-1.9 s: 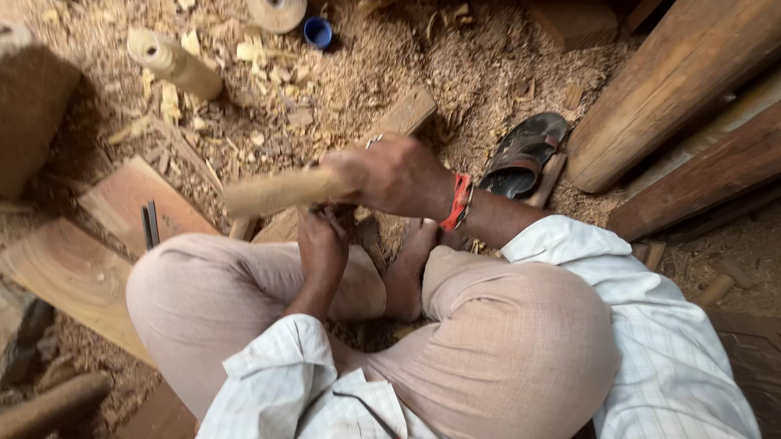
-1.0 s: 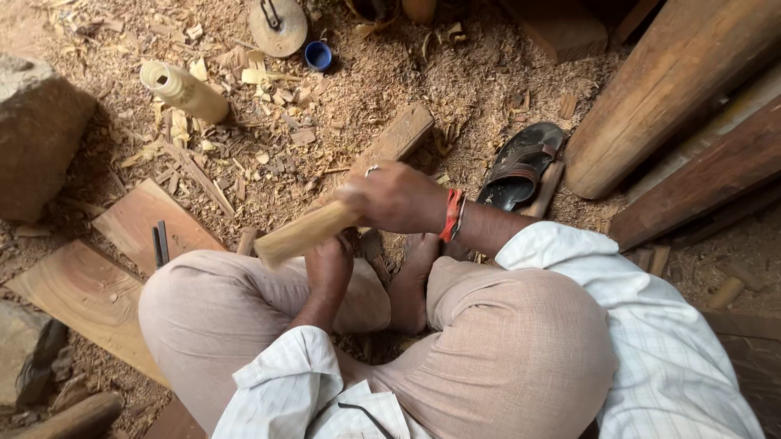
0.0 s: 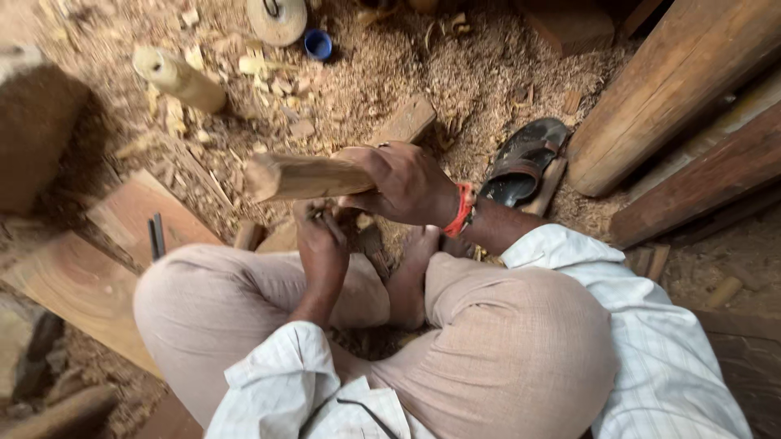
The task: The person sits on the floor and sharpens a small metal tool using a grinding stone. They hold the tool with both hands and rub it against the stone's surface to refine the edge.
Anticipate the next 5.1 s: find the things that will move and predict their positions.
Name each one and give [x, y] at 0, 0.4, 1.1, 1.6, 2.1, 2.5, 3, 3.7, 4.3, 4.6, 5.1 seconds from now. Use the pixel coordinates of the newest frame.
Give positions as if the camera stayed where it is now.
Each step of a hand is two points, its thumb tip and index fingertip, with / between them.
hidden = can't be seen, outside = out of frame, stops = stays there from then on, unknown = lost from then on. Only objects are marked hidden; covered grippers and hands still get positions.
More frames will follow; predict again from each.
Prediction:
wooden mallet stick: [320, 177] [313, 185] [304, 192] [302, 213] [312, 199] [304, 172] [290, 190] [294, 166] [292, 206] [296, 169] [305, 199]
left hand: [325, 215]/[318, 206] [318, 216]/[311, 207] [324, 216]/[306, 206] [333, 224]/[331, 218] [331, 211]/[321, 204] [315, 209]/[308, 205] [323, 215]/[310, 212] [322, 216]/[309, 205] [324, 214]/[316, 203] [323, 212]/[311, 203] [324, 209]/[304, 195]
right hand: [347, 205]/[349, 153] [349, 210]/[341, 157] [340, 215]/[337, 161] [334, 225]/[325, 181] [340, 218]/[334, 177] [345, 209]/[338, 150] [338, 220]/[331, 165] [336, 213]/[343, 174] [330, 218]/[313, 177] [336, 205]/[329, 144] [344, 200]/[321, 169]

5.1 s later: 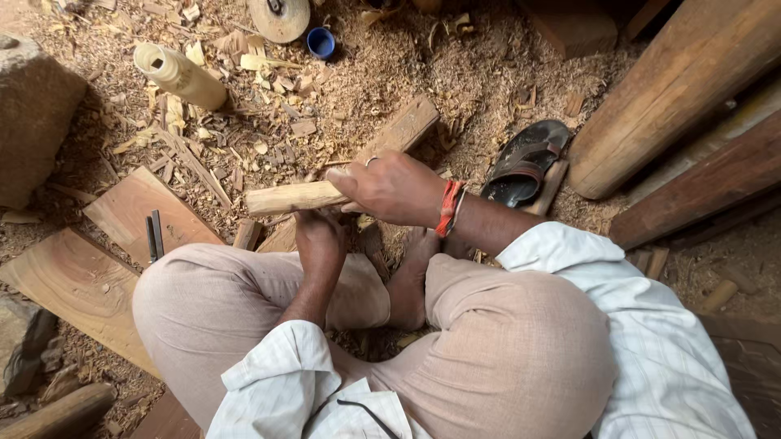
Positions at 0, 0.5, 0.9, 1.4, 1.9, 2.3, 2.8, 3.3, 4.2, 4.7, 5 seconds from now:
wooden mallet stick: [307, 195] [295, 176] [298, 180] [299, 170] [299, 147] [288, 147] [270, 189] [265, 144] [284, 184] [292, 185] [305, 193]
small metal chisel: [325, 217] [317, 202] [319, 202] [318, 207] [294, 209] [299, 206] [310, 208] [307, 202] [311, 203] [317, 204] [324, 210]
left hand: [325, 205]/[305, 191] [326, 211]/[312, 197] [325, 211]/[299, 194] [329, 210]/[317, 200] [305, 204]/[297, 196] [312, 203]/[306, 201] [322, 204]/[306, 197] [319, 203]/[310, 199] [322, 207]/[311, 199] [323, 204]/[306, 197] [330, 200]/[322, 202]
right hand: [347, 197]/[325, 165] [341, 209]/[333, 157] [342, 213]/[327, 160] [341, 213]/[337, 150] [345, 190]/[338, 130] [339, 186]/[325, 118] [325, 220]/[303, 165] [333, 196]/[322, 140] [327, 194]/[328, 173] [336, 184]/[326, 154] [343, 187]/[326, 161]

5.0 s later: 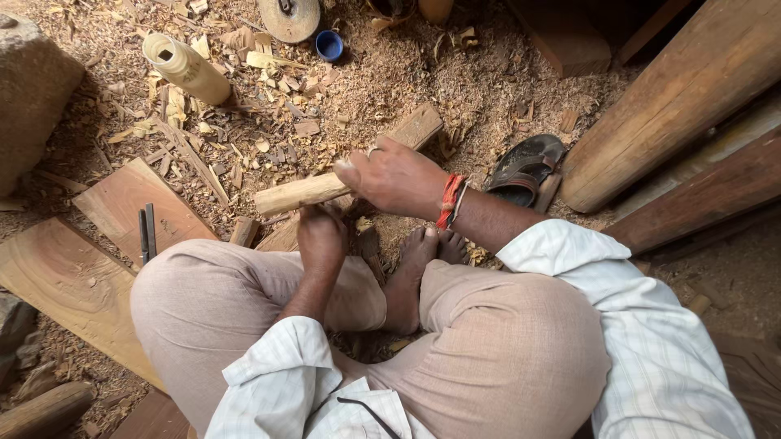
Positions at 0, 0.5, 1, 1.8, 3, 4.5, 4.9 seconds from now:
wooden mallet stick: [311, 190] [313, 187] [286, 160] [289, 159] [305, 181] stops
small metal chisel: [325, 209] [320, 209] [302, 196] [299, 193] [314, 202] [316, 206] [318, 209]
left hand: [332, 199]/[323, 200] [325, 199]/[311, 195] [315, 197]/[307, 192] [310, 194]/[295, 187] [322, 192]/[312, 190] [319, 198]/[299, 187] [321, 198]/[310, 195]
right hand: [349, 186]/[335, 160] [352, 186]/[340, 161] [335, 194]/[331, 135] [342, 192]/[332, 138] [352, 187]/[337, 159] [353, 188]/[337, 160] [342, 214]/[343, 177]

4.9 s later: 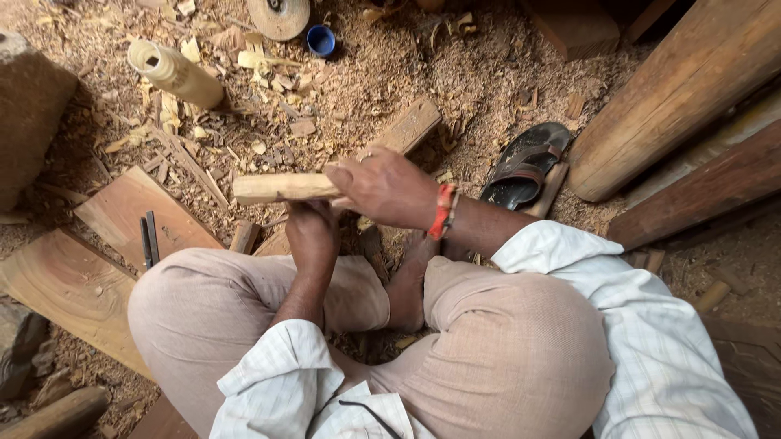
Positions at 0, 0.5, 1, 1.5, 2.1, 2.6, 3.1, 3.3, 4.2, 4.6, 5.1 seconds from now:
wooden mallet stick: [297, 187] [292, 161] [297, 190] [292, 180] [293, 184] [303, 177] [311, 122] [310, 201] [313, 189] [325, 178] [323, 183]
small metal chisel: [314, 207] [301, 196] [322, 209] [319, 203] [320, 206] [309, 199] [307, 196] [333, 216] [335, 210] [332, 209] [325, 209]
left hand: [317, 196]/[305, 193] [313, 195]/[297, 189] [321, 194]/[315, 191] [317, 197]/[309, 194] [318, 198]/[307, 194] [313, 193]/[308, 193] [321, 197]/[312, 189] [335, 207]/[321, 190] [330, 198]/[325, 200] [328, 201]/[326, 204] [328, 202]/[327, 207]
right hand: [337, 213]/[336, 174] [334, 197]/[328, 145] [340, 197]/[326, 162] [340, 209]/[329, 157] [341, 192]/[327, 158] [343, 201]/[333, 154] [352, 207]/[342, 185] [352, 200]/[354, 178] [342, 178]/[367, 169] [344, 175]/[366, 167] [366, 144]/[375, 156]

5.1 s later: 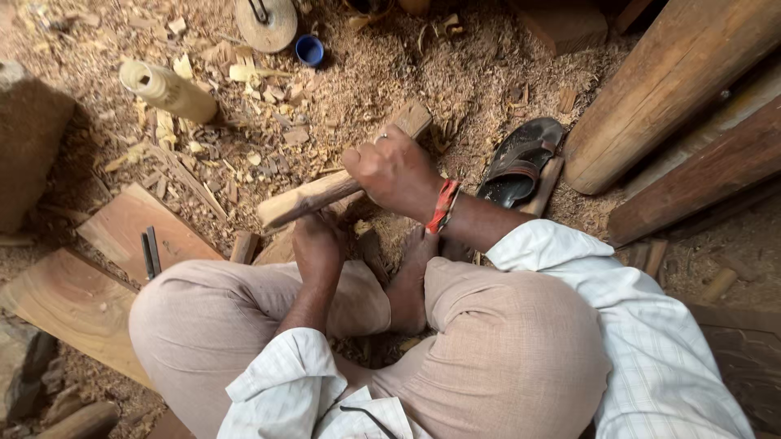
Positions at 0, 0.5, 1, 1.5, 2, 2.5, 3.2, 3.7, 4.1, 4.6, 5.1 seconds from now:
wooden mallet stick: [317, 195] [313, 210] [302, 195] [307, 214] [307, 202] [302, 207] [299, 194] [309, 190] [306, 170] [297, 203] [298, 203]
small metal chisel: [325, 219] [333, 228] [321, 221] [329, 228] [322, 221] [327, 222] [324, 218] [315, 214] [302, 205] [323, 221] [327, 220]
left hand: [327, 213]/[327, 217] [324, 217]/[317, 202] [320, 211]/[312, 211] [319, 213]/[315, 208] [323, 216]/[323, 223] [317, 206]/[310, 201] [323, 208]/[313, 203] [317, 204]/[306, 200] [314, 205]/[304, 201] [320, 209]/[314, 206] [320, 206]/[312, 201]
right hand: [356, 154]/[366, 165] [333, 184]/[353, 169] [339, 187]/[346, 175] [329, 200]/[341, 177] [342, 171]/[353, 177] [328, 175]/[340, 172] [335, 173]/[341, 165] [347, 159]/[350, 162] [338, 187]/[354, 163] [327, 184]/[352, 174] [332, 190]/[351, 179]

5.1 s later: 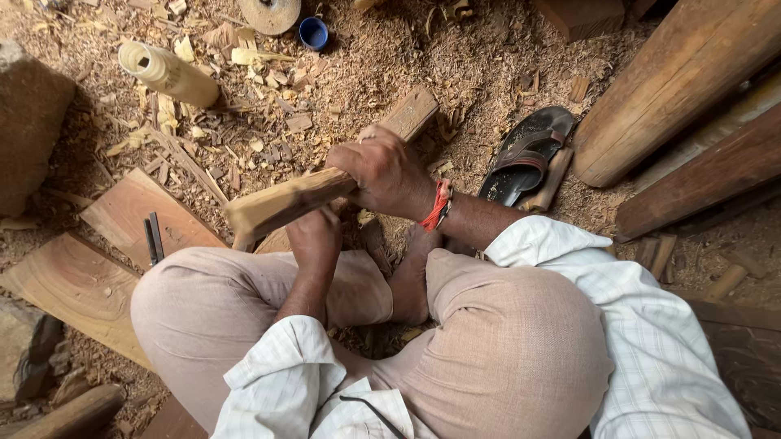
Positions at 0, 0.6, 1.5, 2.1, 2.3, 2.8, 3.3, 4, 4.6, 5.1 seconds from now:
left hand: [320, 202]/[312, 197] [323, 203]/[321, 202] [318, 204]/[318, 204] [325, 207]/[318, 208] [325, 205]/[326, 215] [319, 204]/[317, 208] [328, 204]/[327, 217] [324, 206]/[321, 216] [327, 208]/[320, 206] [324, 212]/[316, 216]
right hand: [331, 187]/[350, 175] [337, 170]/[348, 174] [328, 172]/[351, 169] [334, 180]/[346, 170] [321, 181]/[348, 169] [350, 165]/[354, 166] [329, 171]/[353, 166] [327, 179]/[347, 165] [325, 183]/[352, 173] [351, 159]/[360, 168]

